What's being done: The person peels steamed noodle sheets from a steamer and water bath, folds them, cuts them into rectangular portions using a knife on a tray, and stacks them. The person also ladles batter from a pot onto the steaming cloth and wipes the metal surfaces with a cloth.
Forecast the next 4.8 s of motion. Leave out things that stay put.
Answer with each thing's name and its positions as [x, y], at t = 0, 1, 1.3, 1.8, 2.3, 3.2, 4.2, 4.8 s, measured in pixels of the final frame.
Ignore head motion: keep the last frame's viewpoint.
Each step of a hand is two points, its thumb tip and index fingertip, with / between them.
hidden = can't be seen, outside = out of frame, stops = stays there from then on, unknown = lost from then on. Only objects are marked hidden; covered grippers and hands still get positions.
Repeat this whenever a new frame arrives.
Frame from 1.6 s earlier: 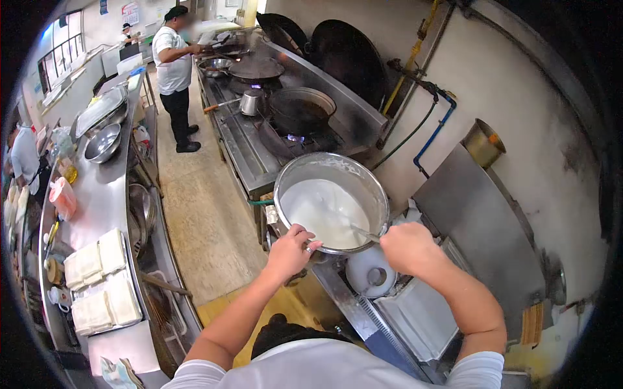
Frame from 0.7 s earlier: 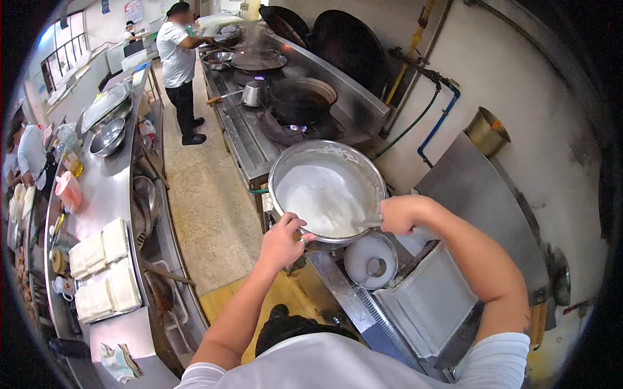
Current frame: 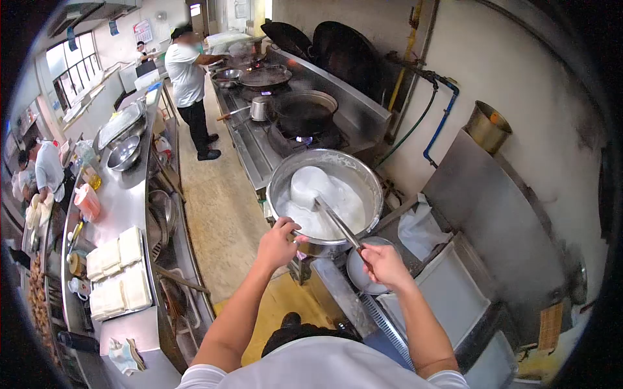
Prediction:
long metal ladle with wooden handle: [336, 221] [378, 231] [353, 195] [327, 171] [287, 160] [263, 187] [297, 225] [297, 225]
small metal measuring cup: hidden [380, 274] [379, 272] [396, 243] [350, 178] [316, 197] [439, 258] [464, 306]
left hand: [306, 238]/[298, 230] [395, 244]/[395, 242] [366, 198]/[371, 196] [333, 169]/[332, 163] [288, 154]/[286, 149] [269, 186]/[267, 181] [383, 292]/[384, 288] [404, 316]/[408, 312]
right hand: [364, 250]/[357, 254] [385, 284]/[384, 280] [364, 282]/[362, 288] [389, 257]/[388, 255] [359, 193]/[357, 193] [320, 204]/[324, 203] [448, 278]/[446, 280] [462, 317]/[459, 319]

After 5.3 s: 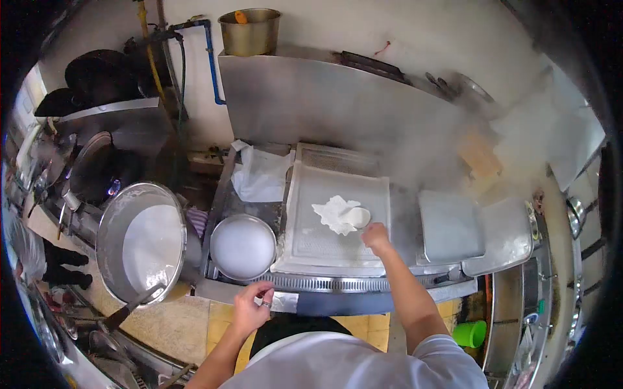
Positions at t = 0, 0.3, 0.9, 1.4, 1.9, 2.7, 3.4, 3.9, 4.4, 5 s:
small metal measuring cup: [358, 218] [362, 227] [374, 196] [385, 189] [391, 214] [406, 221] [379, 212] [375, 140] [277, 216] [238, 241]
left hand: [271, 291]/[269, 285] [265, 291]/[263, 284] [310, 270]/[308, 255] [339, 235]/[319, 218] [358, 198]/[337, 181] [377, 239]/[366, 210] [271, 231]/[259, 222] [242, 257]/[240, 254] [244, 272]/[242, 269] [241, 312]/[234, 306]
right hand: [364, 233]/[365, 235] [367, 245]/[369, 245] [378, 218]/[378, 210] [386, 225]/[384, 206] [393, 249]/[390, 231] [403, 256]/[403, 238] [386, 246]/[383, 231] [386, 174]/[383, 155] [295, 242]/[285, 234] [251, 273]/[254, 270]

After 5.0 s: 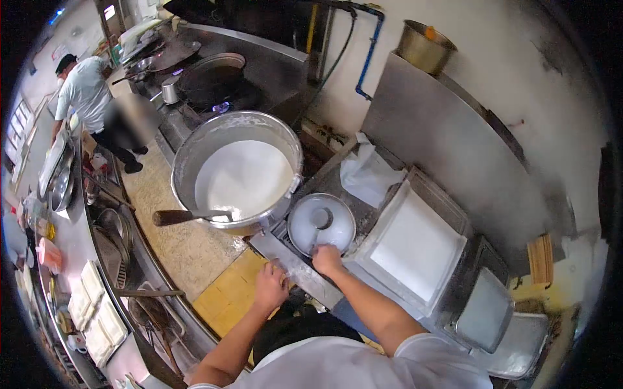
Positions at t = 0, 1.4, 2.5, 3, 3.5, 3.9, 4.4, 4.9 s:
stainless steel steamer lid: hidden outside [180, 387] [383, 338] [441, 278] [432, 242] [427, 232] [426, 234]
blue-striped hand towel: hidden outside outside [379, 340] [456, 267] [450, 230] [442, 221] [438, 224]
left hand: [288, 281]/[286, 273] outside outside [340, 388]/[337, 378] [372, 332]/[372, 319] [352, 285]/[352, 276] [358, 270]/[358, 262] [365, 270]/[365, 262]
right hand: [315, 253]/[319, 252] outside [181, 386]/[174, 378] [397, 338]/[402, 327] [466, 269]/[471, 267] [454, 232]/[460, 233] [447, 224]/[455, 223] [443, 225]/[451, 226]

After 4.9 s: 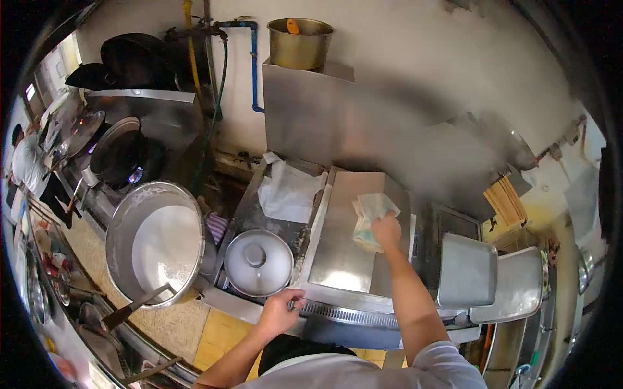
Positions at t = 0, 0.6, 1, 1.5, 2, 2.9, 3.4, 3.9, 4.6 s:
left hand: [304, 301]/[302, 293] [306, 327]/[303, 318] [325, 378]/[315, 371] outside outside unknown
right hand: [378, 219]/[389, 215] [372, 258]/[381, 245] [326, 370]/[321, 363] outside outside outside outside outside [453, 381]/[449, 375]

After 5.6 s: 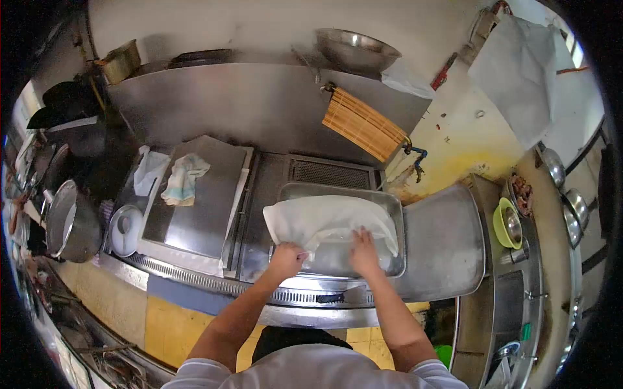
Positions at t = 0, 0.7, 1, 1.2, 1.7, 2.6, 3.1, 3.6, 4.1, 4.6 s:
white steaming cloth: [331, 222] [332, 227] [338, 231] [331, 227] [340, 238] [331, 236] [333, 248] [354, 255] [350, 259] [354, 242]
left hand: [305, 257]/[302, 256] [315, 248]/[313, 246] [327, 205]/[338, 194] [313, 189]/[317, 183] [311, 210]/[319, 200] [293, 195]/[302, 183] [272, 223]/[277, 215] [352, 218]/[357, 212] [348, 225]/[361, 218] [334, 218]/[348, 206]
right hand: [353, 251]/[354, 231] [345, 241]/[348, 229] [349, 234]/[344, 228] [374, 232]/[372, 228] [370, 232]/[366, 227] [378, 237]/[373, 229] [385, 248]/[385, 244] [348, 229]/[343, 228] [354, 236]/[347, 232] [360, 238]/[353, 233]

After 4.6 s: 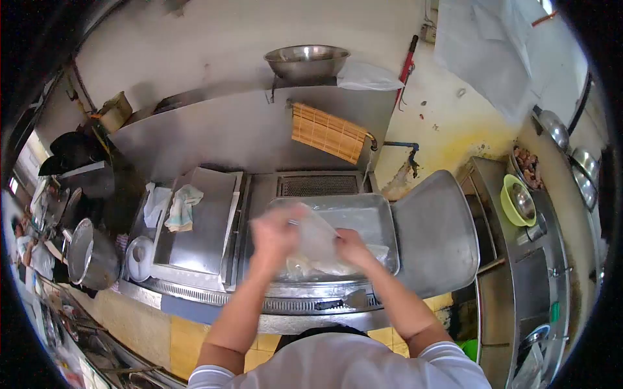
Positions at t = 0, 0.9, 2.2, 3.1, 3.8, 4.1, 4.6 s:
white steaming cloth: [319, 245] [321, 250] [318, 255] [315, 249] [323, 262] [310, 252] [322, 258]
left hand: [289, 224]/[299, 211] [250, 232]/[244, 235] [306, 222]/[312, 213] [294, 218]/[296, 212] [304, 241]/[312, 233] [257, 220]/[258, 215] [338, 232]/[334, 223]
right hand: [337, 241]/[331, 237] [394, 226]/[394, 226] [333, 240]/[328, 237] [346, 245]/[344, 242] [334, 243]/[330, 241] [366, 250]/[366, 250] [340, 221]/[339, 217]

